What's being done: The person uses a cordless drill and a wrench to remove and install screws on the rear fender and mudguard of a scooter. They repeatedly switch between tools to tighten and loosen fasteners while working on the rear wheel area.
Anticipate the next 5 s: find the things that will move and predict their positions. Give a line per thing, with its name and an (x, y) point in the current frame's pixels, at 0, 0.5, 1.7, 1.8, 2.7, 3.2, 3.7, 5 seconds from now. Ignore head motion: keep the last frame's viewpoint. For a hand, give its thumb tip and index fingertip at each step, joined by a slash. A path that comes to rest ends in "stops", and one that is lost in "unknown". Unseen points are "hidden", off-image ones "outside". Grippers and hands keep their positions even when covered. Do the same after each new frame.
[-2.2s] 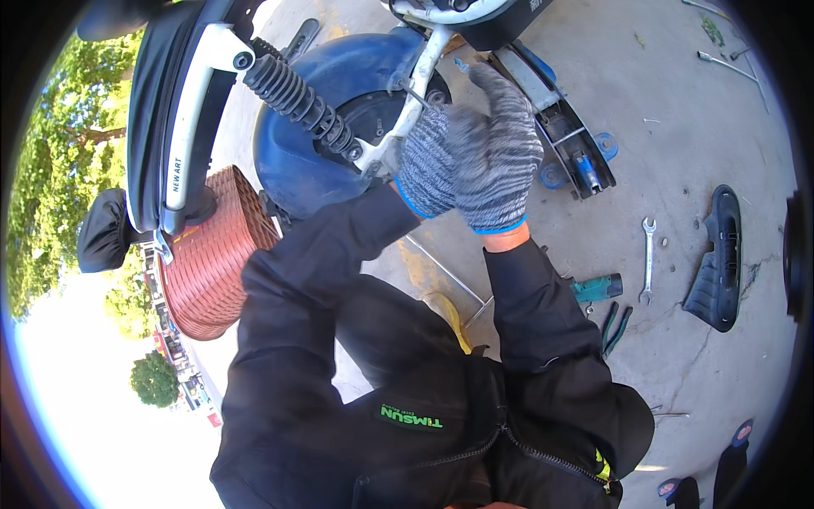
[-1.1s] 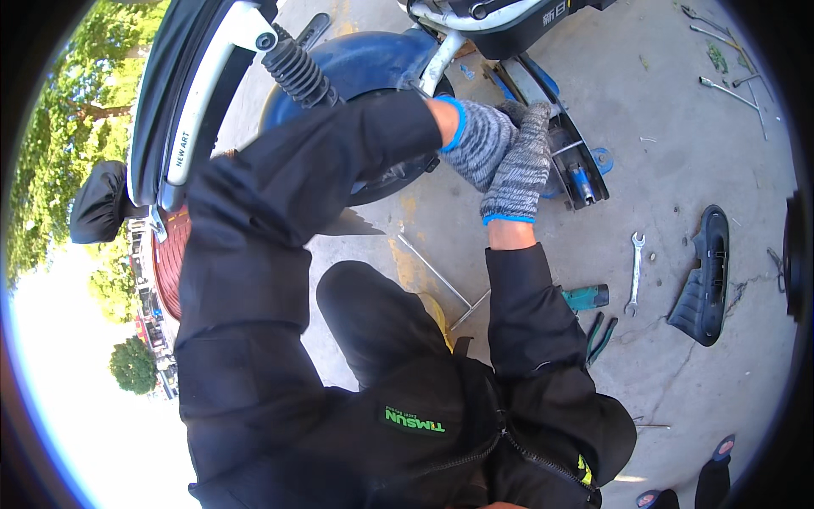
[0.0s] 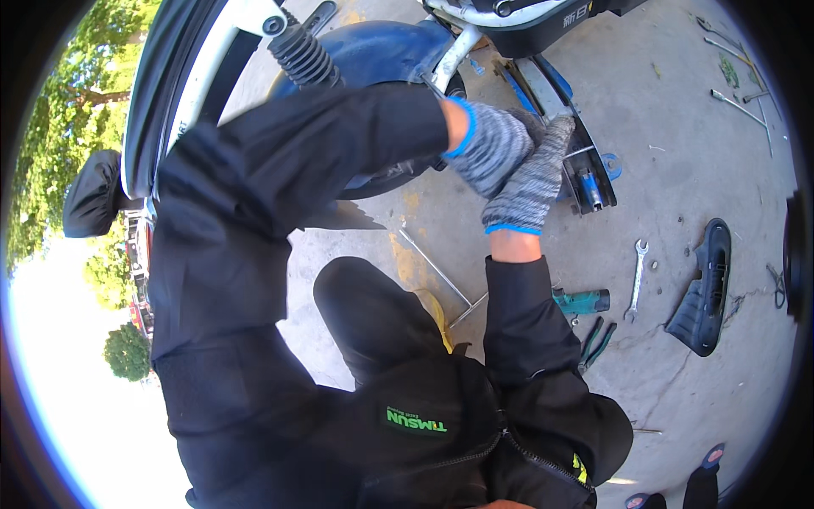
left hand: (500, 190)/(522, 178) (515, 175)/(530, 155) (512, 158)/(512, 128) (514, 158)/(521, 124) (502, 187)/(524, 163) (522, 174)/(537, 129) (514, 170)/(524, 134) (486, 192)/(506, 182)
right hand: (555, 108)/(511, 103) (491, 116)/(500, 100) (499, 97)/(520, 80) (438, 135)/(460, 93) (498, 102)/(499, 108) (469, 116)/(485, 92) (468, 109)/(497, 75) (511, 114)/(502, 110)

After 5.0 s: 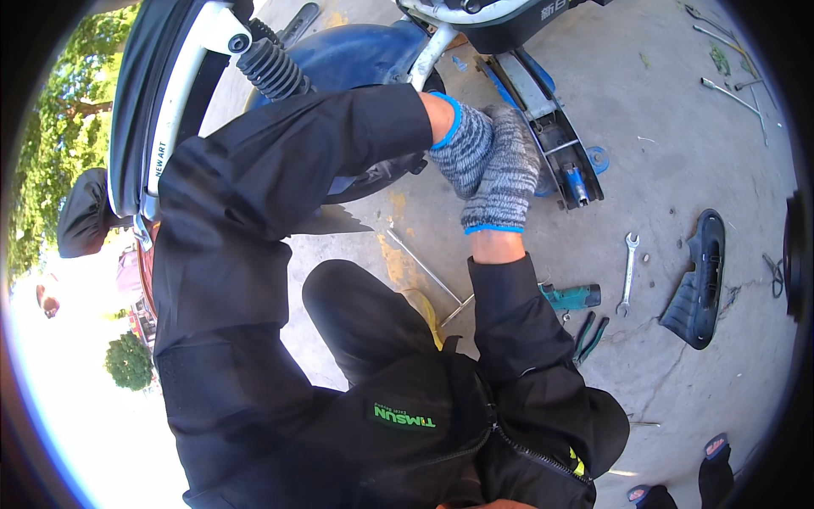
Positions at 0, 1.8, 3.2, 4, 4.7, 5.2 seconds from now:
black-handled screwdriver: hidden (473, 126) (589, 328) stops
black plastic swingarm cover: (700, 281) (700, 281) (712, 338) (534, 286) (438, 136) (426, 126)
left hand: (471, 191)/(491, 181) (455, 161)/(440, 100) (454, 144)/(454, 102) (431, 285)/(430, 260) (390, 197)/(387, 189) (392, 192)/(386, 180)
right hand: (493, 112)/(485, 108) (489, 165)/(467, 124) (706, 302)/(716, 294) (625, 233)/(587, 232) (480, 96)/(502, 99) (446, 81)/(472, 79)

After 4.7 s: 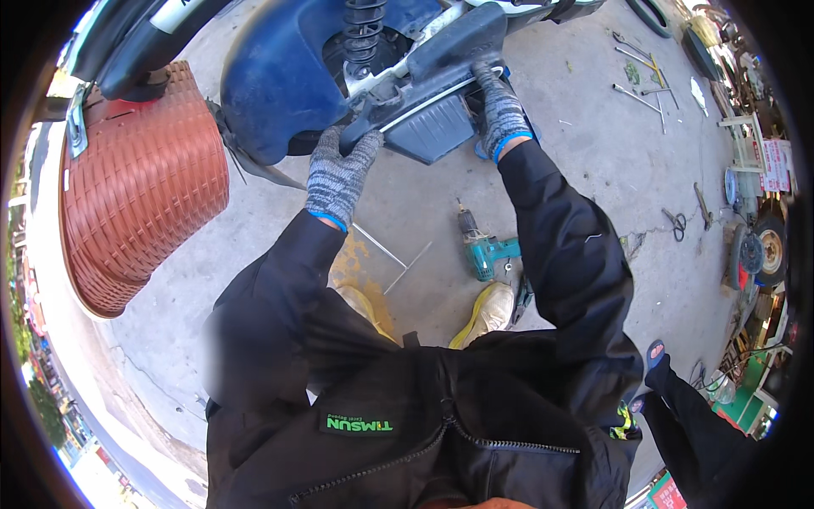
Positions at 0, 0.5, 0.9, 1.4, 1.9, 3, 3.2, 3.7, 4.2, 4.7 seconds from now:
black plastic swingarm cover: (432, 87) (422, 79) (432, 79) (460, 104) (450, 100) (429, 88) (426, 89) (408, 70) (419, 64) (417, 59)
left hand: (377, 136)/(364, 133) (372, 135)/(356, 127) (382, 147)/(360, 120) (409, 193)/(428, 172) (414, 184)/(416, 160) (359, 140)/(333, 120) (362, 141)/(334, 123) (346, 126)/(320, 134) (359, 103)/(331, 79) (360, 93)/(327, 73)
right hand: (477, 62)/(476, 71) (449, 45)/(453, 51) (460, 81)/(457, 79) (480, 105)/(465, 98) (479, 94)/(469, 89) (451, 88)/(464, 88) (449, 89)/(465, 87) (430, 69)/(448, 68) (465, 64)/(464, 67) (523, 79)/(518, 78)

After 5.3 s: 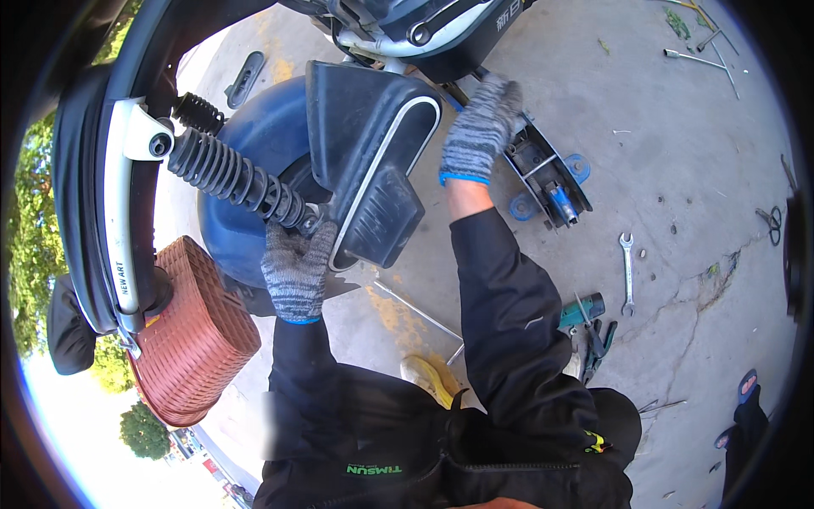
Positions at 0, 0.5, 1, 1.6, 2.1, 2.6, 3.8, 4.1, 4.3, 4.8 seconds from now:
black-handled screwdriver: (590, 328) (590, 328) (590, 328) (590, 328) (590, 328) hidden (573, 362) (584, 369) (599, 369) (599, 365)
black plastic swingarm cover: (371, 165) (361, 178) (365, 196) (373, 173) (362, 191) stops
left hand: (327, 232)/(297, 212) (316, 224)/(289, 203) (349, 248)/(309, 223) (395, 226)/(372, 184) (525, 341)/(526, 319) (368, 246)/(363, 231) (352, 185)/(341, 183) (383, 218)/(379, 208) (470, 279)/(481, 269) (607, 327)/(613, 318)
right hand: (489, 82)/(498, 79) (434, 96)/(474, 82) (505, 272)/(505, 253) (501, 288)/(503, 272) (504, 304)/(515, 286) (545, 294)/(553, 274) (523, 347)/(524, 328) (549, 374)/(558, 358) (569, 393)/(582, 377) (571, 402)/(588, 384)

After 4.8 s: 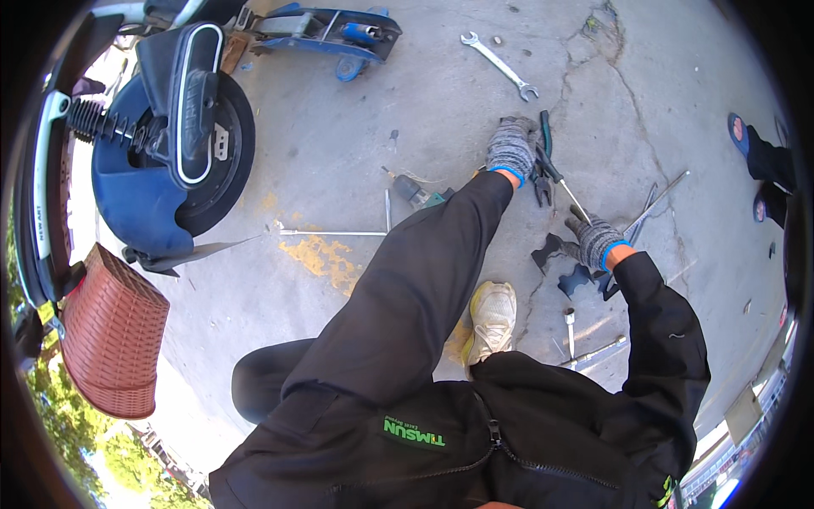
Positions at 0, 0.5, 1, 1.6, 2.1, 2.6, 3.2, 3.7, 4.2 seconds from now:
black-handled screwdriver: (558, 178) (536, 163) stops
teal cordless drill: (426, 197) (426, 197) (431, 212) (324, 119) (274, 218) (341, 257) (364, 159) (344, 120) (323, 109)
small metal screw: hidden hidden hidden hidden (249, 133) (251, 159) (239, 135) (229, 107) (215, 100)
left hand: (534, 135)/(534, 125) (376, 108)/(369, 98) (356, 145)/(362, 139) (211, 159)/(223, 136) (225, 146)/(242, 117) (231, 168)/(249, 142) (239, 159)/(250, 137) (228, 124)/(191, 93) (223, 127)/(194, 92)
right hand: (565, 247)/(571, 220) (550, 266)/(564, 254) (464, 200)/(455, 185) (390, 179)/(372, 145) (386, 236)/(372, 199) (401, 243)/(388, 206) (364, 209)/(349, 190) (324, 170)/(316, 147) (303, 160)/(295, 140)

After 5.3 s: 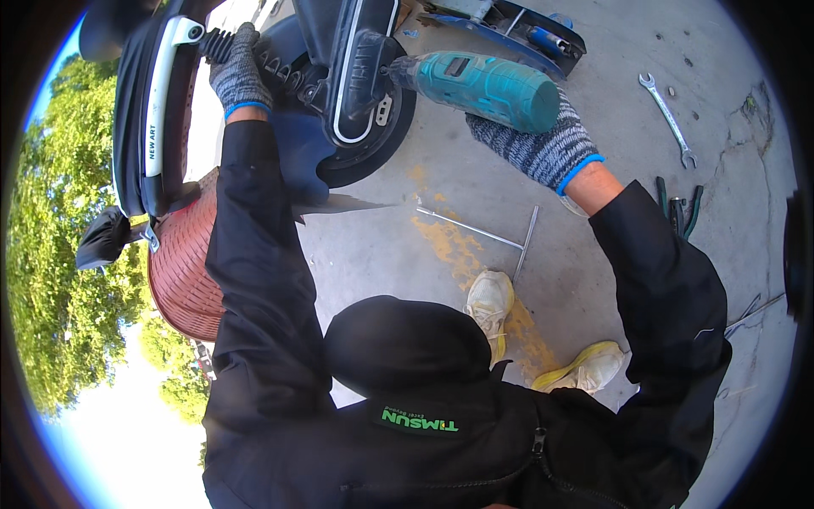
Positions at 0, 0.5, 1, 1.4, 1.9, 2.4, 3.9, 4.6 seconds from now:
teal cordless drill: (481, 89) (499, 112) (506, 97) (506, 99) (506, 98) (503, 95) (497, 101) (477, 233)
left hand: (257, 27)/(249, 33) (256, 22)/(242, 32) (256, 23)/(241, 30) (253, 23)/(241, 31) (255, 22)/(244, 31) (256, 22)/(242, 31) (265, 17)/(256, 27) (273, 17)/(252, 31)
right hand: (489, 107)/(479, 86) (498, 143)/(481, 113) (504, 127)/(484, 100) (503, 128)/(488, 94) (501, 122)/(487, 91) (504, 126)/(488, 91) (521, 120)/(509, 75) (486, 221)/(488, 217)

